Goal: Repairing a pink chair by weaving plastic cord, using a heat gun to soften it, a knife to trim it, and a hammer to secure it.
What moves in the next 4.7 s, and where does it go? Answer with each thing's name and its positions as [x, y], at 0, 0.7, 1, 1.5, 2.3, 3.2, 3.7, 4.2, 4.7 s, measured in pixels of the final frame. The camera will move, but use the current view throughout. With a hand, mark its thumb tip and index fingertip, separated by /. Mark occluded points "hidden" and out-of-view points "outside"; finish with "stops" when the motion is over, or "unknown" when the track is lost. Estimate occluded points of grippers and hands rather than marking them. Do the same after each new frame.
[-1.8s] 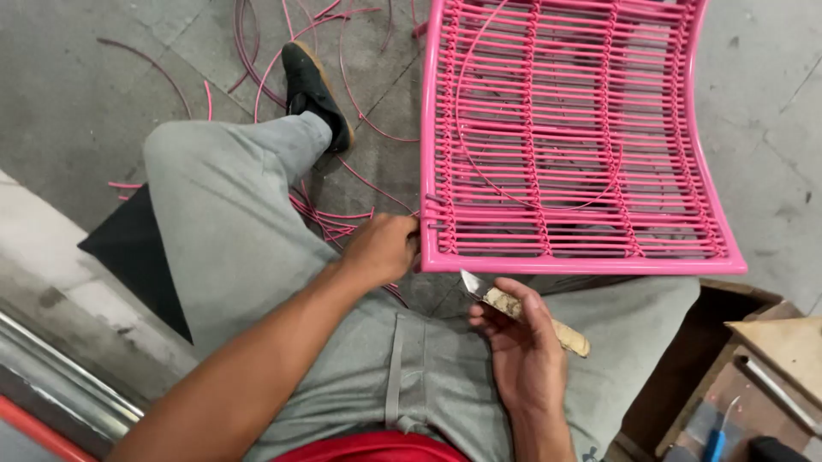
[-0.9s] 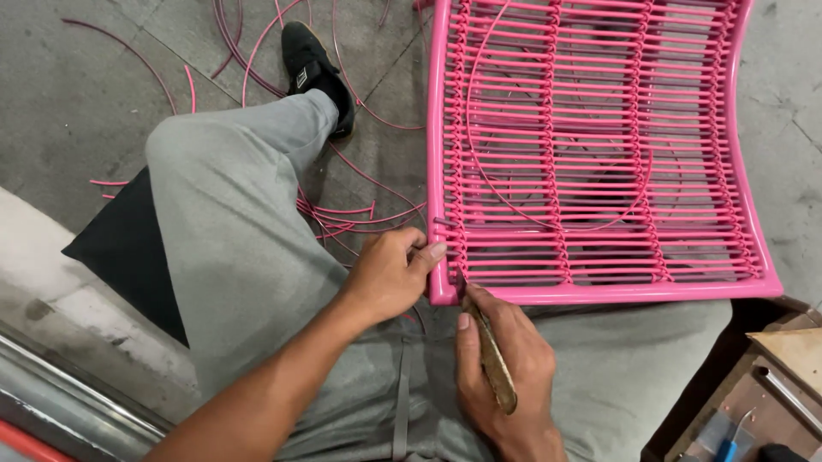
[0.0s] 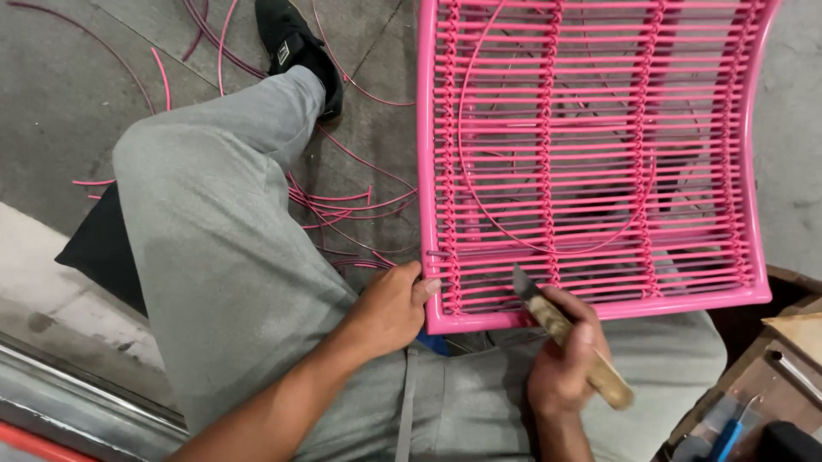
pink woven chair: [591, 163] [581, 173] [579, 165] [565, 120] [601, 72] [605, 61] [599, 46] [573, 75] [557, 76]
wooden-handled knife: [570, 336] [543, 307] [692, 271] [710, 182] hidden [740, 149] [730, 188] [457, 206] [456, 201]
left hand: [436, 280]/[427, 284] [432, 283]/[429, 281] [426, 201]/[396, 198] [412, 48]/[424, 83] outside/[431, 7] [434, 155]/[418, 128] [423, 165]/[417, 159] [424, 173]/[425, 162] [421, 157]/[430, 145]
right hand: [589, 327]/[558, 293] [562, 294]/[528, 276] [712, 276]/[681, 235] [715, 164]/[701, 174] [758, 159]/[742, 144] [750, 126]/[726, 142] [756, 169]/[718, 146] [443, 194]/[456, 167] [443, 191]/[455, 163]

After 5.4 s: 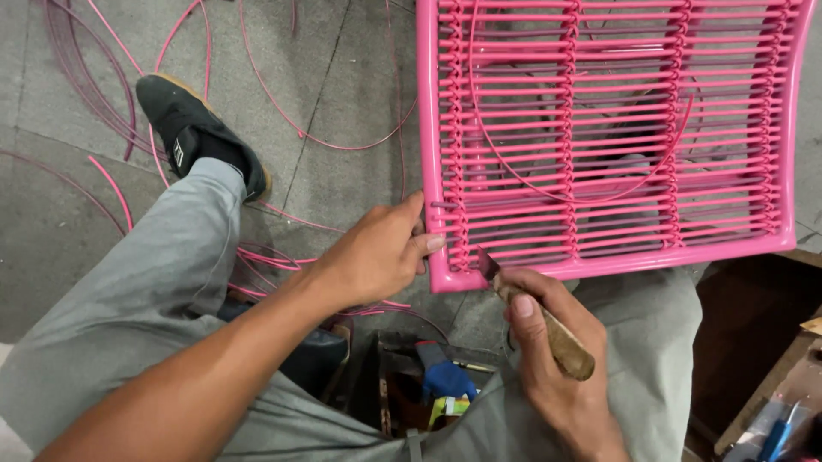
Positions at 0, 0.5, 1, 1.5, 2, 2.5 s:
pink woven chair: [609, 139] [601, 222] [573, 236] [548, 228] [529, 215] [524, 210]
wooden-handled knife: [537, 316] [504, 354] [467, 349] [443, 348] [424, 338] [422, 332]
right hand: [519, 299]/[507, 278] [490, 389]/[502, 322] [479, 341]/[481, 293] [483, 334]/[477, 282] [470, 326]/[468, 281] [467, 324]/[466, 276]

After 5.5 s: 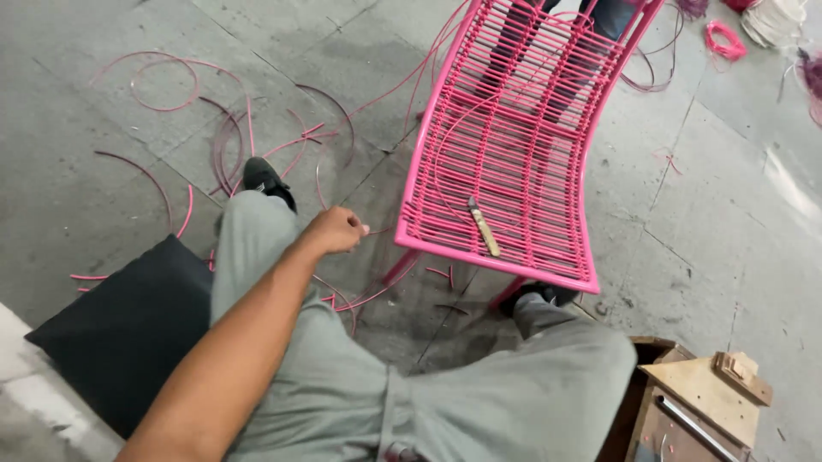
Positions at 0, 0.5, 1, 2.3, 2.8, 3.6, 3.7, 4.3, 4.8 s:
pink woven chair: [514, 148] [514, 148] [492, 159] [467, 180] stops
dark blue Bosch heat gun: hidden hidden [533, 398] [487, 378] [535, 186] [431, 163] [431, 165] [439, 156] [444, 154]
left hand: [367, 229]/[358, 233] [373, 235]/[365, 234] [384, 248]/[368, 229] [388, 176]/[405, 188] [376, 186]/[376, 188] [375, 202]/[370, 205] stops

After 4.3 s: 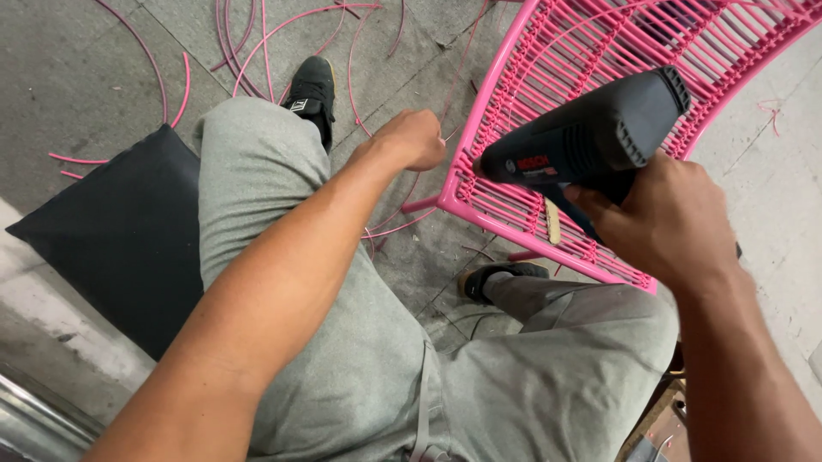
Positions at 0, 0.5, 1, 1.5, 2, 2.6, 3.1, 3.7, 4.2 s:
dark blue Bosch heat gun: [584, 135] [589, 138] [595, 137] [591, 152] [578, 157] [584, 157] [678, 146] [593, 151] [600, 138]
left hand: [438, 147]/[430, 145] [434, 145]/[437, 146] [444, 142]/[443, 141] [457, 119]/[448, 118] [460, 115]/[452, 121] [465, 114]/[452, 119] [415, 16]/[431, 31] [443, 53]/[435, 77] [453, 75]/[437, 103]
right hand: [580, 199]/[608, 188] [577, 191]/[603, 184] [583, 191]/[606, 190] [576, 210]/[600, 200] [572, 207]/[596, 197] [572, 208]/[602, 194] [686, 192]/[698, 185] [579, 207]/[608, 197] [597, 191]/[632, 190]

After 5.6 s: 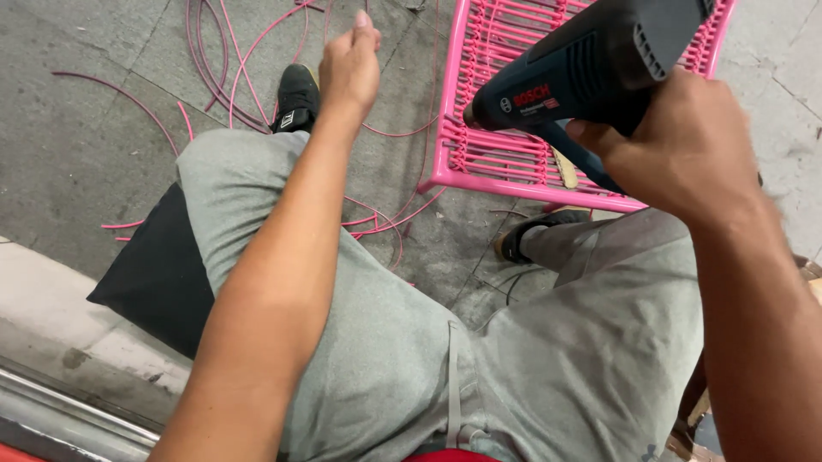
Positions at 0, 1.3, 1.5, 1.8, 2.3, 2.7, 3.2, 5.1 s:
pink woven chair: [565, 109] [565, 109] [565, 109] [565, 109] [565, 109] [565, 109] [565, 109] [611, 61]
dark blue Bosch heat gun: [584, 67] [568, 65] [568, 63] [569, 65] [565, 68] [564, 69] [563, 75] hidden
left hand: [360, 13]/[375, 35] [416, 64]/[405, 102] [417, 67]/[407, 99] [418, 69]/[407, 101] [420, 74]/[406, 107] [422, 71]/[407, 105] [424, 73]/[405, 107] [425, 86]/[405, 105]
right hand: [582, 131]/[608, 109] [566, 131]/[590, 100] [564, 130]/[599, 109] [564, 136]/[595, 113] [563, 134]/[593, 103] [560, 138]/[594, 112] [560, 141]/[597, 125] unknown

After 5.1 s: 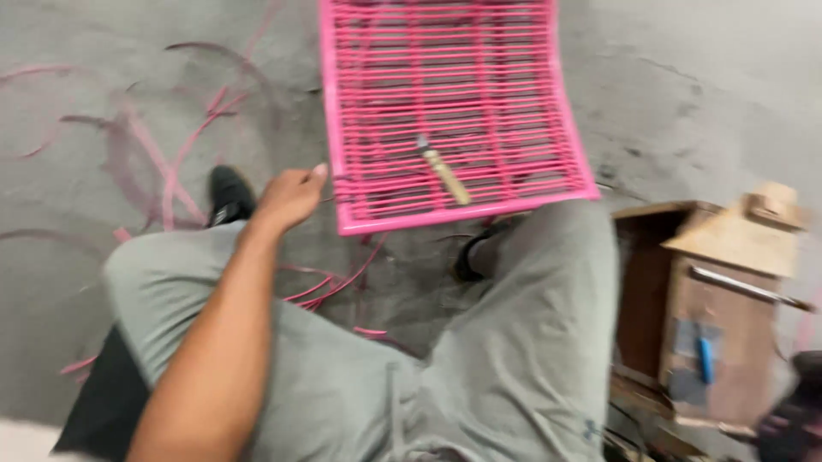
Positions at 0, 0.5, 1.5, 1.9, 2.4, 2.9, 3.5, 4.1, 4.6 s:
pink woven chair: [450, 109] [417, 98] [443, 116] [429, 119] [425, 131] stops
wooden-handled knife: [443, 172] [443, 172] [402, 117] [373, 105] [344, 156] [334, 153] [331, 156] [333, 159] [326, 153]
left hand: [320, 166]/[314, 184] [314, 176]/[310, 190] [332, 164]/[327, 171] [334, 184]/[336, 177] stops

